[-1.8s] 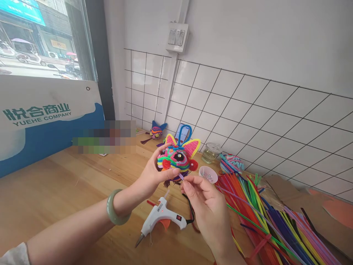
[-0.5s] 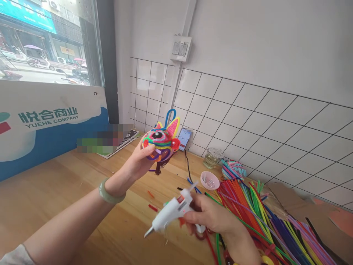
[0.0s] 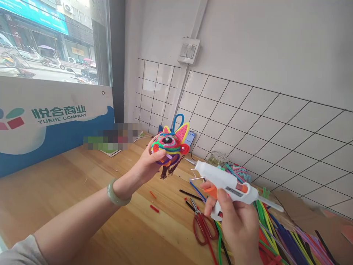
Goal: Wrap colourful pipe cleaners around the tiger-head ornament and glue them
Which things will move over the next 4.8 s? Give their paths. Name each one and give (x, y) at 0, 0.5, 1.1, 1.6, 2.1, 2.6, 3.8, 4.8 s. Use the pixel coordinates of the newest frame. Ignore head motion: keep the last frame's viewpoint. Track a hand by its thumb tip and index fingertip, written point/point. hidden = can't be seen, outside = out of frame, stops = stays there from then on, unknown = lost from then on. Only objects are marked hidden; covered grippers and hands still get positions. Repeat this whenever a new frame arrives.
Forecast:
colourful tiger-head ornament: (168, 147) (171, 149) (171, 150) (171, 150) (171, 150) (171, 150) (168, 147) (184, 167)
white hot glue gun: (223, 184) (214, 195) (213, 197) (214, 196) (213, 196) (214, 195) (203, 193) (167, 225)
left hand: (167, 151)/(169, 132) (169, 156)/(169, 132) (170, 158)/(169, 134) (170, 158)/(169, 134) (170, 158)/(169, 134) (170, 158)/(170, 134) (168, 152)/(169, 132) (184, 180)/(180, 150)
right hand: (218, 187)/(208, 189) (204, 201)/(205, 199) (200, 205)/(206, 196) (200, 204)/(206, 195) (201, 204)/(207, 195) (202, 204)/(207, 195) (207, 192)/(199, 213) (191, 191)/(192, 192)

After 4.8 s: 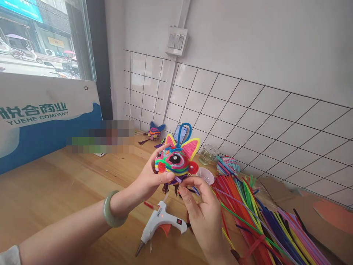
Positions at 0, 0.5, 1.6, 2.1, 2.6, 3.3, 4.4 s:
left hand: (174, 175)/(170, 145) (176, 181)/(172, 147) (179, 182)/(173, 148) (182, 182)/(173, 151) (183, 183)/(173, 153) (185, 186)/(173, 151) (187, 187)/(155, 142)
right hand: (181, 185)/(182, 186) (185, 182)/(185, 186) (184, 179)/(182, 182) (184, 179)/(182, 179) (184, 179)/(182, 178) (184, 179)/(188, 165) (184, 178)/(181, 168)

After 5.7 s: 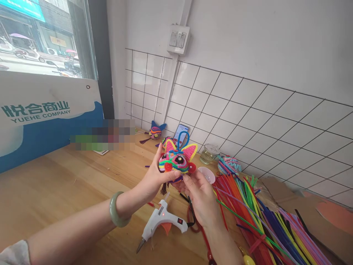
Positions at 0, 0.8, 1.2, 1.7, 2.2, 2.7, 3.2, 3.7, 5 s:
left hand: (181, 171)/(161, 144) (182, 172)/(161, 144) (185, 177)/(161, 142) (183, 174)/(164, 140) (180, 169)/(164, 142) (177, 167)/(166, 143) (178, 170)/(163, 141) (179, 173)/(163, 139) (179, 173)/(163, 139)

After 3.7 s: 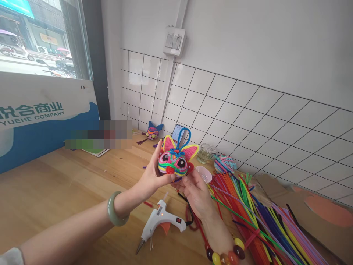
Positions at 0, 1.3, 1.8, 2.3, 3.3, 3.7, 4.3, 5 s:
left hand: (177, 173)/(161, 140) (177, 173)/(160, 140) (175, 168)/(161, 143) (173, 166)/(162, 146) (175, 167)/(159, 145) (171, 160)/(158, 144) (171, 160)/(157, 145) (171, 160)/(161, 148)
right hand: (184, 175)/(181, 165) (184, 175)/(181, 165) (182, 172)/(180, 164) (182, 171)/(179, 166) (175, 178)/(177, 183) (219, 164)/(218, 171) (191, 172)/(188, 175) (223, 166)/(218, 172)

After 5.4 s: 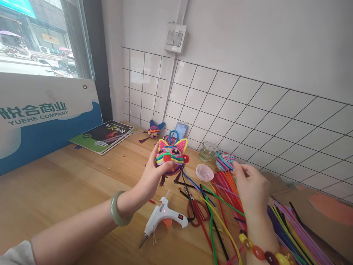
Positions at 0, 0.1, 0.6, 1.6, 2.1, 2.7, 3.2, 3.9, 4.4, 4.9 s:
colourful tiger-head ornament: (170, 158) (172, 159) (179, 164) (189, 165) (196, 161) (196, 160) (209, 156) (195, 160) (184, 161) (182, 163)
left hand: (173, 160)/(159, 143) (175, 164)/(161, 143) (181, 173)/(168, 147) (184, 169)/(173, 144) (174, 157)/(169, 145) (180, 168)/(178, 159) (177, 167)/(177, 165) (184, 168)/(175, 152) (183, 166)/(183, 149) (182, 168)/(171, 143)
right hand: (231, 163)/(232, 165) (212, 165)/(217, 157) (186, 172)/(185, 157) (204, 162)/(188, 163) (212, 164)/(199, 160) (210, 162)/(198, 158) (224, 158)/(210, 155) (207, 161)/(199, 156) (191, 169)/(194, 154) (185, 176)/(194, 155)

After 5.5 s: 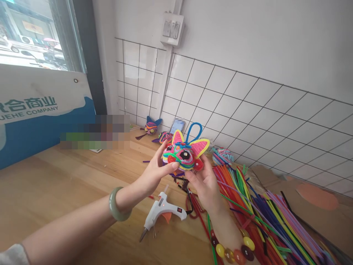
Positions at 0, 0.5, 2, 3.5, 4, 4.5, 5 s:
left hand: (179, 161)/(168, 139) (179, 159)/(168, 140) (186, 163)/(179, 147) (173, 149)/(167, 141) (184, 163)/(168, 140) (181, 160)/(169, 140) (181, 160)/(173, 141)
right hand: (185, 168)/(192, 149) (185, 167)/(190, 150) (185, 164)/(185, 155) (194, 163)/(190, 153) (188, 164)/(189, 150) stops

